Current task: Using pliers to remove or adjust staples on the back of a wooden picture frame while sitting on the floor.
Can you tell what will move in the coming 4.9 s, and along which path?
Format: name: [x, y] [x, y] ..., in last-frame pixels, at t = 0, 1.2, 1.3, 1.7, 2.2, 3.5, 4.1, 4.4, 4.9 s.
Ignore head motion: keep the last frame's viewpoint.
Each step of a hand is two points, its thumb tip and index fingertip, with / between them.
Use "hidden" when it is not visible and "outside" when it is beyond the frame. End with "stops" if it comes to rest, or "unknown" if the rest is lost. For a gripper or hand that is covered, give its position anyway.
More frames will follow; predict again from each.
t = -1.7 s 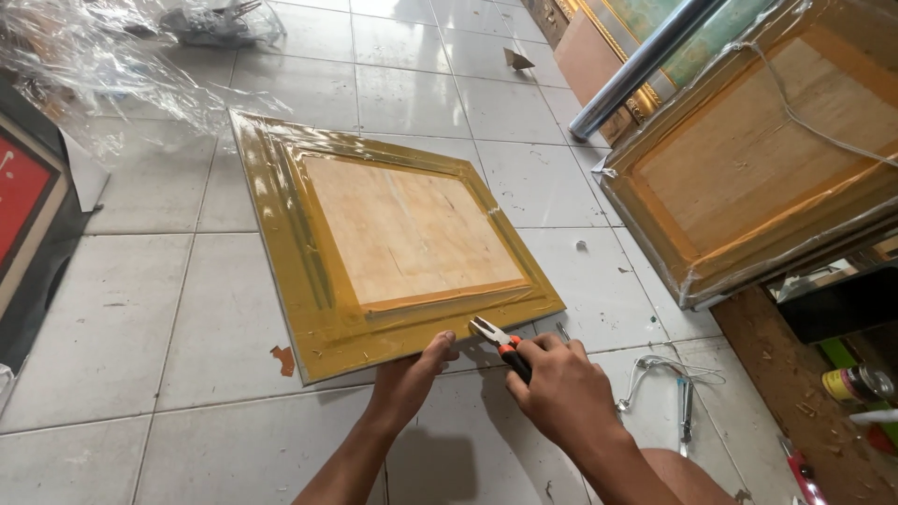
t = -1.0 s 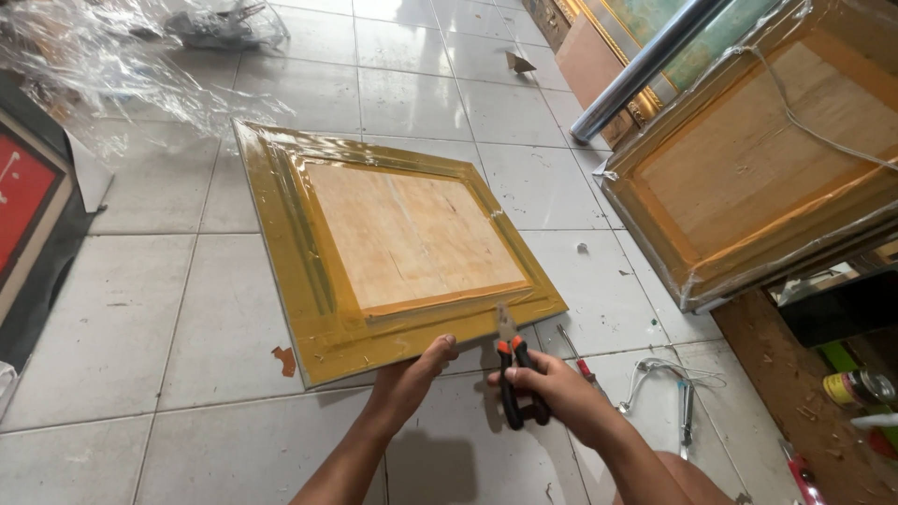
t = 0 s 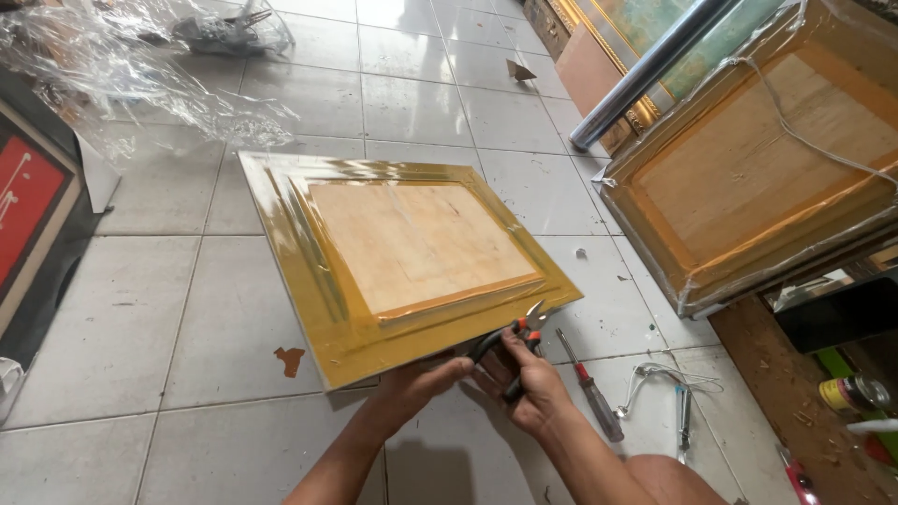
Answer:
pliers with black and orange handles: [519, 337] [518, 350] [507, 359] [485, 371] [484, 378] [491, 372] [492, 372] [488, 375] [500, 361]
left hand: [462, 368]/[455, 337] [337, 304]/[347, 297] [336, 302]/[350, 293] [335, 297]/[348, 291] [333, 298]/[343, 291] [376, 304]/[366, 295] [374, 303]/[365, 299] [377, 303]/[367, 293] [384, 306]/[369, 290]
right hand: [511, 332]/[502, 336] [521, 380]/[508, 362] [519, 394]/[516, 382] [504, 401]/[496, 367] [481, 394]/[483, 399] [496, 400]/[503, 372] [502, 390]/[525, 409] [502, 372]/[490, 399] [502, 398]/[514, 402]

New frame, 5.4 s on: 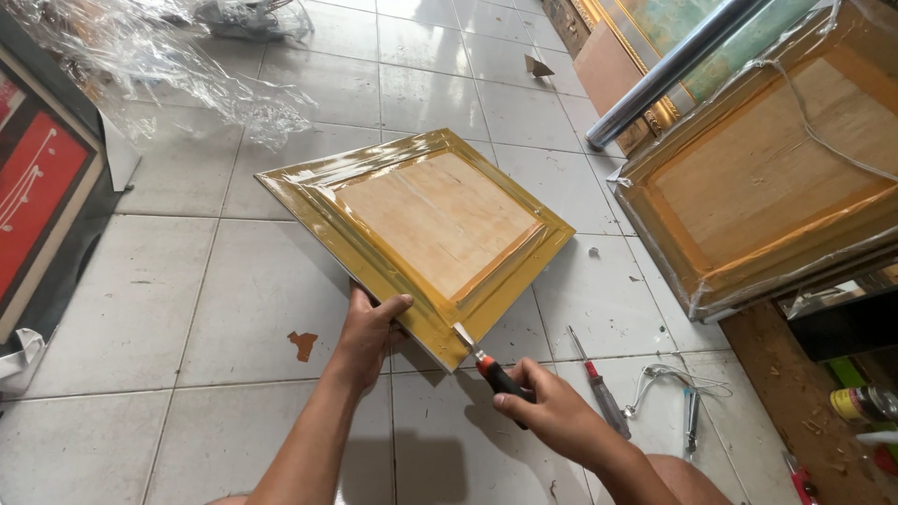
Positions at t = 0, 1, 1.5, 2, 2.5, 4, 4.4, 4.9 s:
pliers with black and orange handles: [485, 363] [478, 361] [478, 363] [502, 358] [500, 362] [489, 348] [502, 349] [512, 354]
left hand: [404, 299]/[393, 284] [400, 310]/[384, 285] [402, 313]/[386, 289] [400, 312]/[388, 297] [395, 315]/[386, 290] [424, 330]/[409, 313] [421, 329]/[406, 309] [418, 320]/[407, 303]
right hand: [498, 398]/[507, 398] [490, 404]/[499, 382] [491, 386]/[505, 383] [502, 367]/[500, 380] [502, 398]/[517, 405] [492, 388]/[486, 383] [498, 370]/[477, 364] [518, 371]/[524, 375]

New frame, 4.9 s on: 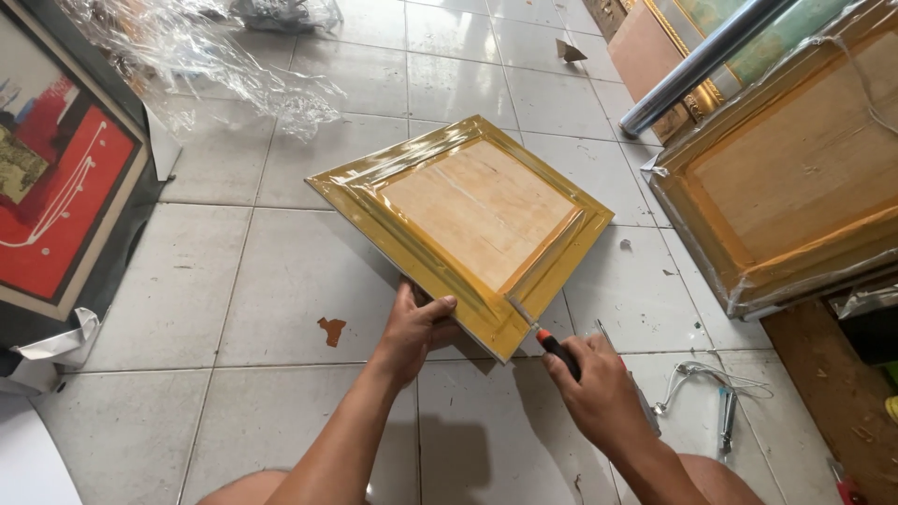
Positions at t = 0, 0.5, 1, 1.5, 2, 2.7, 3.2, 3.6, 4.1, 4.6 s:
yellow-taped wooden picture frame: [478, 213] [438, 208] [435, 208] [426, 206] [430, 209] [441, 207] [443, 193] stops
pliers with black and orange handles: [544, 338] [570, 332] [575, 342] [578, 333] [584, 333] [603, 329] [555, 351] [543, 356] [550, 363] [555, 358]
left hand: [449, 301]/[439, 284] [428, 284]/[451, 292] [436, 291]/[447, 294] [436, 292]/[448, 297] [444, 301]/[453, 305] [461, 304]/[474, 316] [470, 313]/[470, 319] stops
right hand: [551, 356]/[556, 360] [578, 352]/[573, 369] [585, 370]/[593, 356] [585, 360]/[590, 344] [598, 332]/[571, 343] [587, 353]/[604, 368] [554, 368]/[564, 379] [539, 380]/[559, 381] [547, 369]/[544, 377] [547, 383]/[568, 385]

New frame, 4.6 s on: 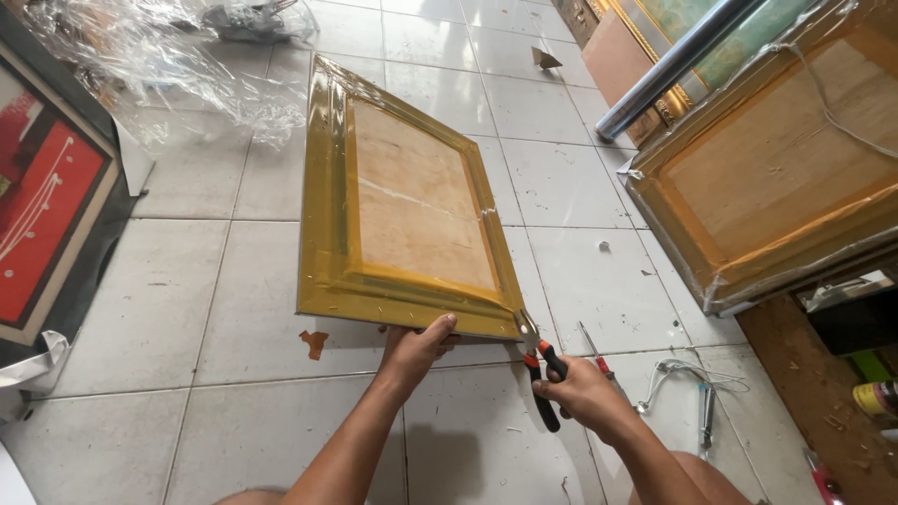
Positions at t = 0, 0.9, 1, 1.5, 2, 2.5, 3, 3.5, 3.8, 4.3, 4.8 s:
yellow-taped wooden picture frame: [417, 198] [417, 198] [415, 201] [414, 201] [410, 219] [415, 210] [424, 203] [439, 197] stops
pliers with black and orange handles: [539, 358] [526, 366] [522, 362] [537, 343] [520, 335] [537, 333] [543, 327] [545, 331] [535, 335] stops
left hand: [451, 320]/[449, 321] [450, 321]/[450, 319] [450, 320]/[448, 321] [459, 323]/[458, 329] [452, 311]/[461, 327] [351, 289]/[422, 271] [393, 290]/[415, 294] [438, 307]/[436, 285] [442, 309]/[441, 291] [439, 311]/[438, 294] [446, 313]/[449, 298]
right hand: [532, 383]/[552, 384] [517, 381]/[519, 388] [518, 369]/[516, 378] [533, 361]/[527, 360] [507, 363]/[536, 371] [541, 359]/[530, 348] [548, 358]/[531, 345] [554, 360]/[551, 345] [544, 366]/[546, 338] [532, 333]/[524, 354] [539, 376]/[540, 377]

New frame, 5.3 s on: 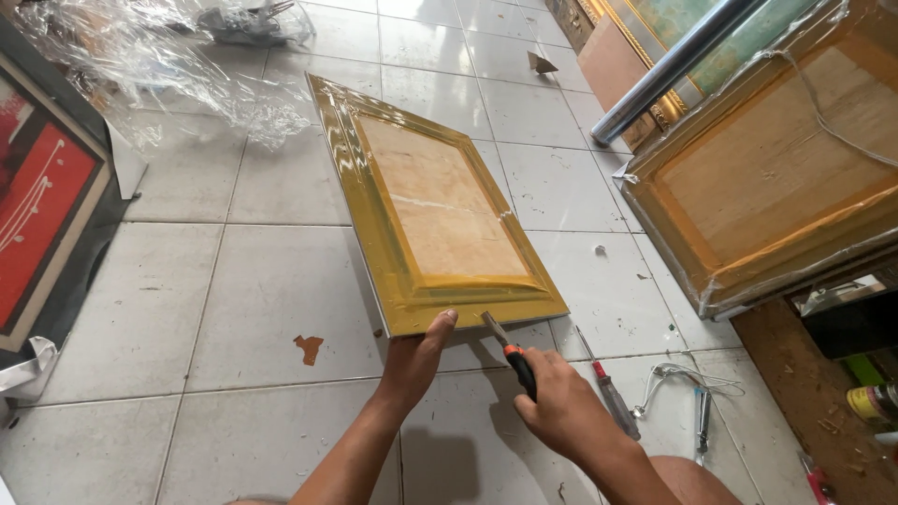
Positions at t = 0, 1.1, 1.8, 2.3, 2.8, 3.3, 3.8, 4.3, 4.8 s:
yellow-taped wooden picture frame: [439, 203] [455, 210] [470, 210] [456, 211] [453, 210] [453, 213] [458, 214] stops
pliers with black and orange handles: [512, 353] [543, 342] [553, 332] [520, 343] [516, 350] [514, 351] [527, 354] [503, 352] [496, 364]
left hand: [447, 318]/[452, 308] [447, 327]/[458, 314] [350, 317]/[474, 298] [445, 325]/[442, 330] [445, 324]/[452, 338] [451, 327]/[455, 334] [439, 312]/[443, 303] [423, 297]/[448, 317] [428, 303]/[442, 331]
right hand: [528, 401]/[524, 360] [546, 369]/[538, 350] [553, 370]/[540, 335] [532, 378]/[535, 351] [528, 378]/[542, 382] [512, 352]/[506, 364] [526, 385]/[537, 394] [520, 393]/[512, 354] [500, 362]/[492, 378]

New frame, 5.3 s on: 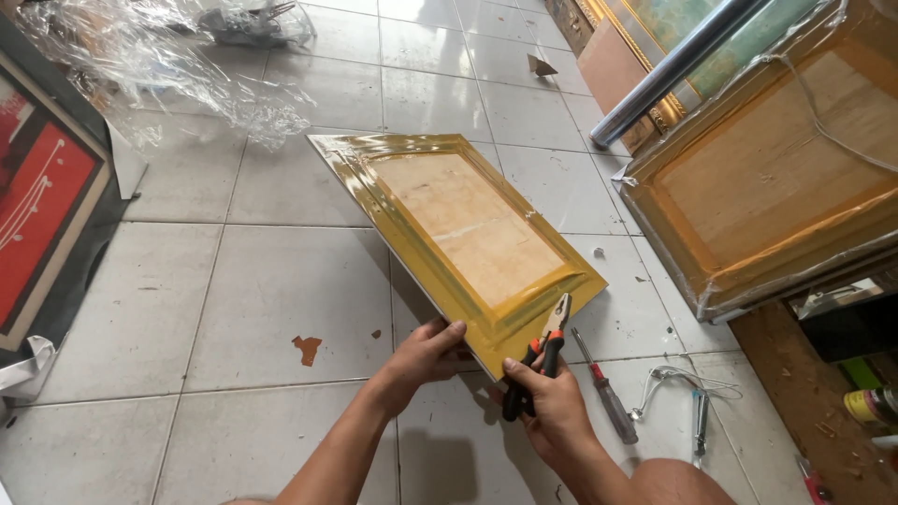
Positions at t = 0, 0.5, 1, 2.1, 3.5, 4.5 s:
yellow-taped wooden picture frame: [466, 229] [438, 238] [414, 248] [385, 222] [387, 209] [393, 208]
pliers with black and orange handles: [544, 346] [581, 331] [609, 344] [549, 344] [533, 359] [520, 354]
left hand: [460, 324]/[473, 332] [489, 352]/[498, 353] [391, 294]/[407, 294] [411, 304]/[415, 293] [420, 304]/[423, 297] [426, 308]/[428, 299]
right hand: [513, 359]/[532, 370] [568, 365]/[575, 350] [600, 372]/[595, 359] [560, 375]/[562, 355] [522, 391]/[545, 388] [534, 351]/[510, 372]

